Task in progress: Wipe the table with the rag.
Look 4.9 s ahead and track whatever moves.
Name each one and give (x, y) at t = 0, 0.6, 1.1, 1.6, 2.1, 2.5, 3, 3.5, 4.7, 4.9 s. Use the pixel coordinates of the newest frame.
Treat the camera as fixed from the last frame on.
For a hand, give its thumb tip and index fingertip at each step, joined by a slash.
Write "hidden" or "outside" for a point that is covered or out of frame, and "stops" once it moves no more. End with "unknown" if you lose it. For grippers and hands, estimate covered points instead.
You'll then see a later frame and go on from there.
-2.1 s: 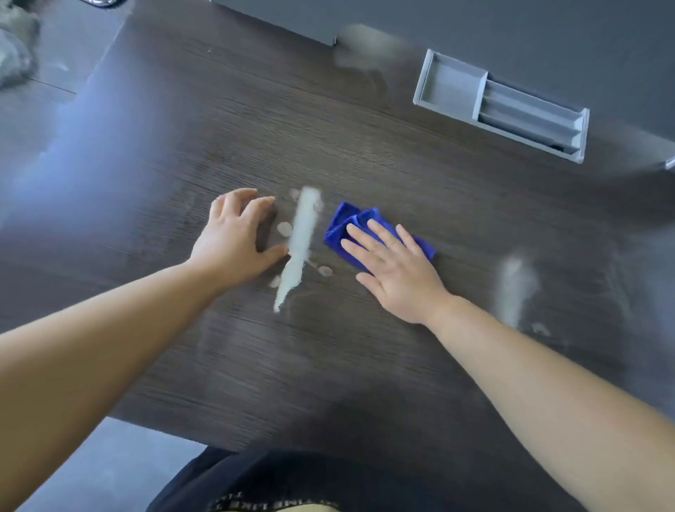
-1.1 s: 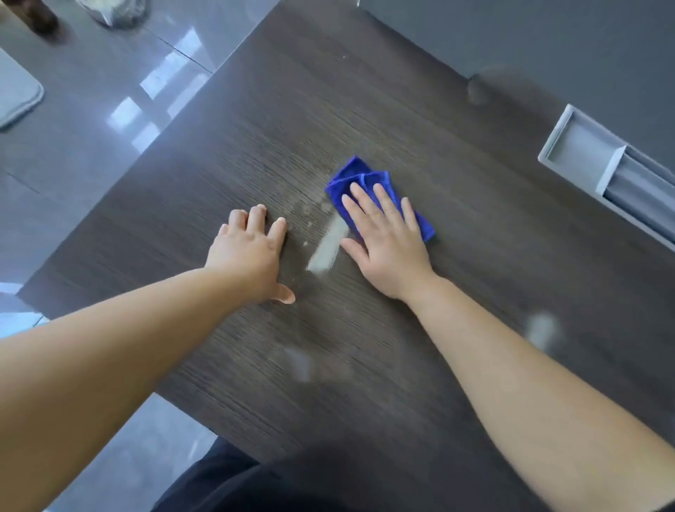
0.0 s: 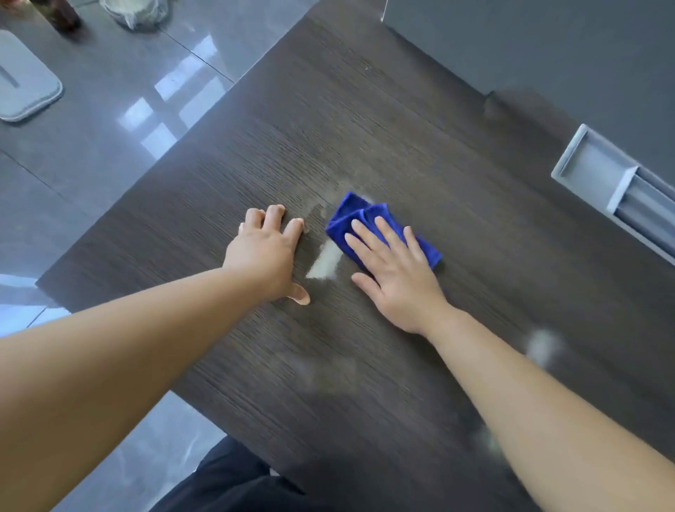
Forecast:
blue rag: (373, 232) (313, 297) (254, 353) (235, 375) (311, 413) outside outside outside outside outside
left hand: (311, 300)/(300, 216) (221, 291)/(225, 255) (178, 356)/(192, 314) (172, 378)/(188, 326) (226, 433)/(250, 385) (328, 486)/(357, 443) outside/(453, 490) outside/(460, 485) outside outside
right hand: (351, 273)/(347, 233) (295, 343)/(287, 301) (226, 400)/(230, 351) (196, 419)/(211, 369) (263, 428)/(292, 386) (479, 507)/(515, 491) outside outside/(501, 507) outside outside

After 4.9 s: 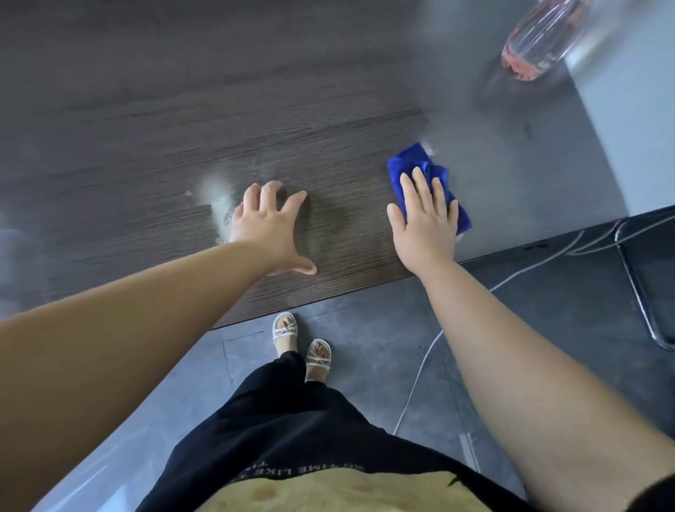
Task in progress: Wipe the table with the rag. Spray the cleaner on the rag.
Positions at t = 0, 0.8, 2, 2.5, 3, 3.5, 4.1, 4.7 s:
blue rag: (426, 188) (416, 119) (409, 178) (409, 185) (432, 167) (401, 199) stops
left hand: (317, 268)/(302, 186) (300, 226)/(287, 145) (394, 147)/(396, 113) (404, 158)/(405, 146) (412, 126)/(416, 123) (392, 142)/(394, 131) (404, 134)/(404, 135) (405, 136)/(411, 129)
right hand: (393, 204)/(405, 175) (377, 128)/(394, 102) (402, 175)/(427, 154) (408, 183)/(420, 174) (451, 152)/(454, 133) (435, 170)/(441, 160) (426, 167)/(431, 145) (440, 173)/(451, 160)

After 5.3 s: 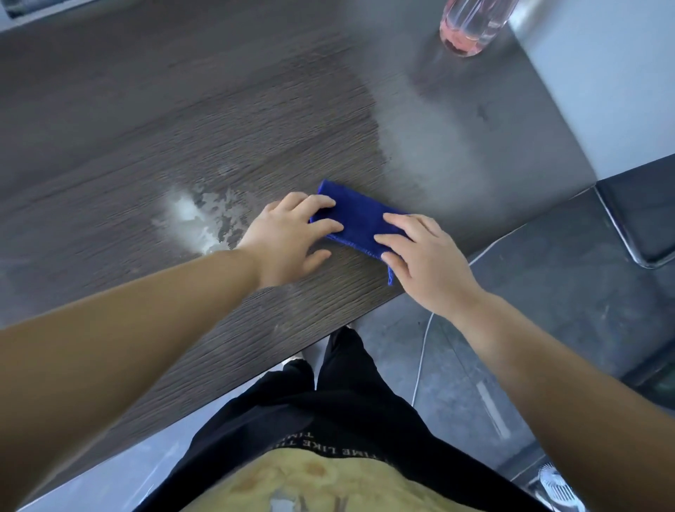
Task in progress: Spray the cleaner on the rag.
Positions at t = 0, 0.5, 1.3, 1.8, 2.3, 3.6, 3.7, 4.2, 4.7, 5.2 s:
blue rag: (361, 221) (392, 175) (404, 134) stops
pink spray bottle with red trigger: (477, 21) (477, 21) outside outside (588, 116) (561, 152) (541, 145) (527, 130) (576, 162) (534, 139)
left hand: (331, 247)/(337, 223) (359, 191)/(363, 160) (397, 184)/(342, 110) (395, 194)/(340, 110) stops
right hand: (385, 248)/(380, 236) (423, 176)/(426, 166) outside outside (463, 117)/(440, 103) (456, 145)/(446, 146) (443, 132)/(429, 133) (437, 118)/(416, 108) (475, 159)/(465, 162) (444, 122)/(428, 119)

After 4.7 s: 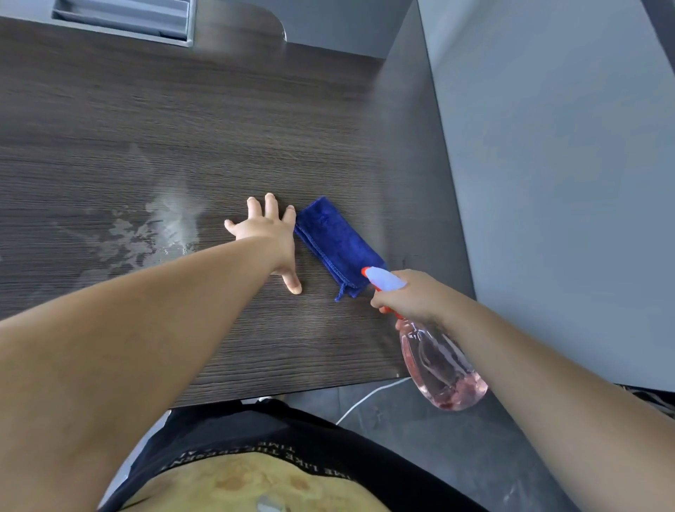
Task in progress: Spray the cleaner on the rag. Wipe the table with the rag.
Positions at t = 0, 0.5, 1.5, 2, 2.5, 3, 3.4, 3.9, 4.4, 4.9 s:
blue rag: (339, 247) (339, 247) (339, 247) (339, 247) (339, 247) (339, 247) (339, 247) (351, 240) (328, 281) (332, 307)
pink spray bottle with red trigger: (430, 346) (408, 307) (420, 339) (392, 297) (442, 261) (446, 198) (448, 190) (443, 197) stops
left hand: (300, 295)/(288, 203) (301, 296)/(289, 204) (300, 296)/(288, 204) (301, 296)/(287, 204) (300, 295)/(290, 203) (299, 295)/(289, 204) (300, 295)/(289, 204) (299, 294)/(289, 204) (253, 245)/(253, 203) (195, 346)/(198, 254)
right hand: (373, 299)/(370, 296) (356, 256)/(352, 246) (365, 286)/(364, 282) (348, 250)/(344, 239) (422, 207)/(424, 194) (415, 213)/(446, 190) (413, 229)/(448, 215) (364, 243)/(363, 222) (290, 280)/(307, 241) (306, 298)/(315, 267)

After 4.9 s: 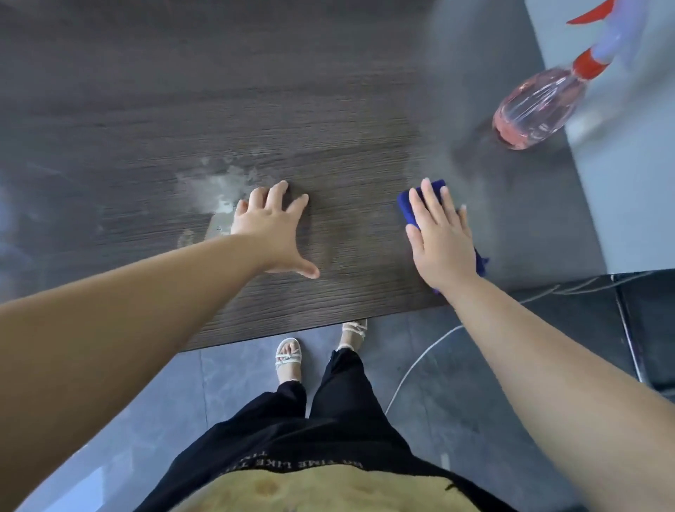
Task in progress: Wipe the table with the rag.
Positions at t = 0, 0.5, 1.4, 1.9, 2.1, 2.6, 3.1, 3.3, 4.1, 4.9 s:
blue rag: (437, 230) (442, 231) (432, 222) (435, 186) (359, 191) (340, 160) (333, 131) (368, 126) (348, 99) (370, 24)
left hand: (320, 274)/(305, 191) (316, 285)/(308, 191) (316, 284)/(306, 190) (317, 229)/(298, 182) (291, 203)/(271, 127) (286, 206)/(267, 117) (286, 203)/(266, 116) (287, 204)/(267, 115) (291, 146)/(243, 72) (292, 147)/(246, 84)
right hand: (411, 223)/(414, 193) (424, 216)/(435, 185) (415, 209)/(416, 183) (408, 178)/(418, 148) (326, 192)/(341, 155) (309, 166)/(314, 131) (302, 136)/(307, 98) (349, 140)/(333, 117) (320, 99)/(325, 70) (348, 16)/outside

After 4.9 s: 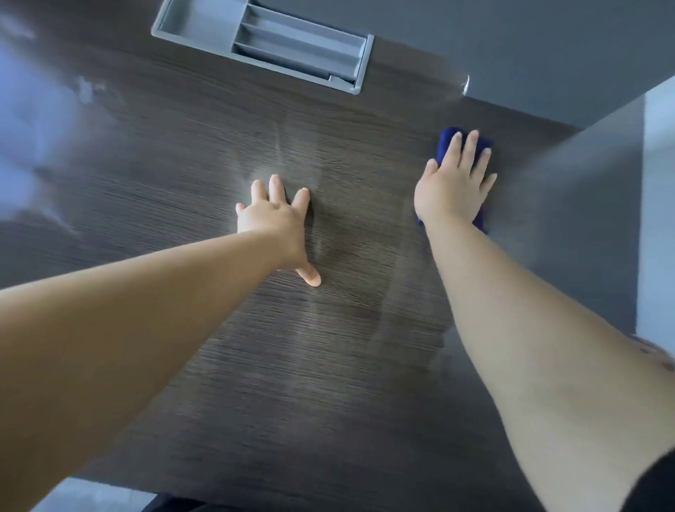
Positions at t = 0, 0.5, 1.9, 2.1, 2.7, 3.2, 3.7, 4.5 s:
blue rag: (458, 179) (428, 154) (393, 261) (289, 278) (245, 397) (249, 437) (248, 442) (291, 380)
left hand: (320, 287)/(302, 195) (321, 285)/(302, 191) (233, 273)/(222, 207) (209, 312)/(197, 233) (181, 372)/(189, 263) (187, 367)/(195, 296) (188, 412)/(204, 326) (138, 366)/(142, 279)
right hand: (439, 161)/(465, 135) (407, 137)/(432, 111) (366, 246)/(385, 213) (253, 270)/(280, 233) (213, 408)/(221, 362) (215, 444)/(222, 396) (212, 450)/(231, 400) (258, 348)/(304, 328)

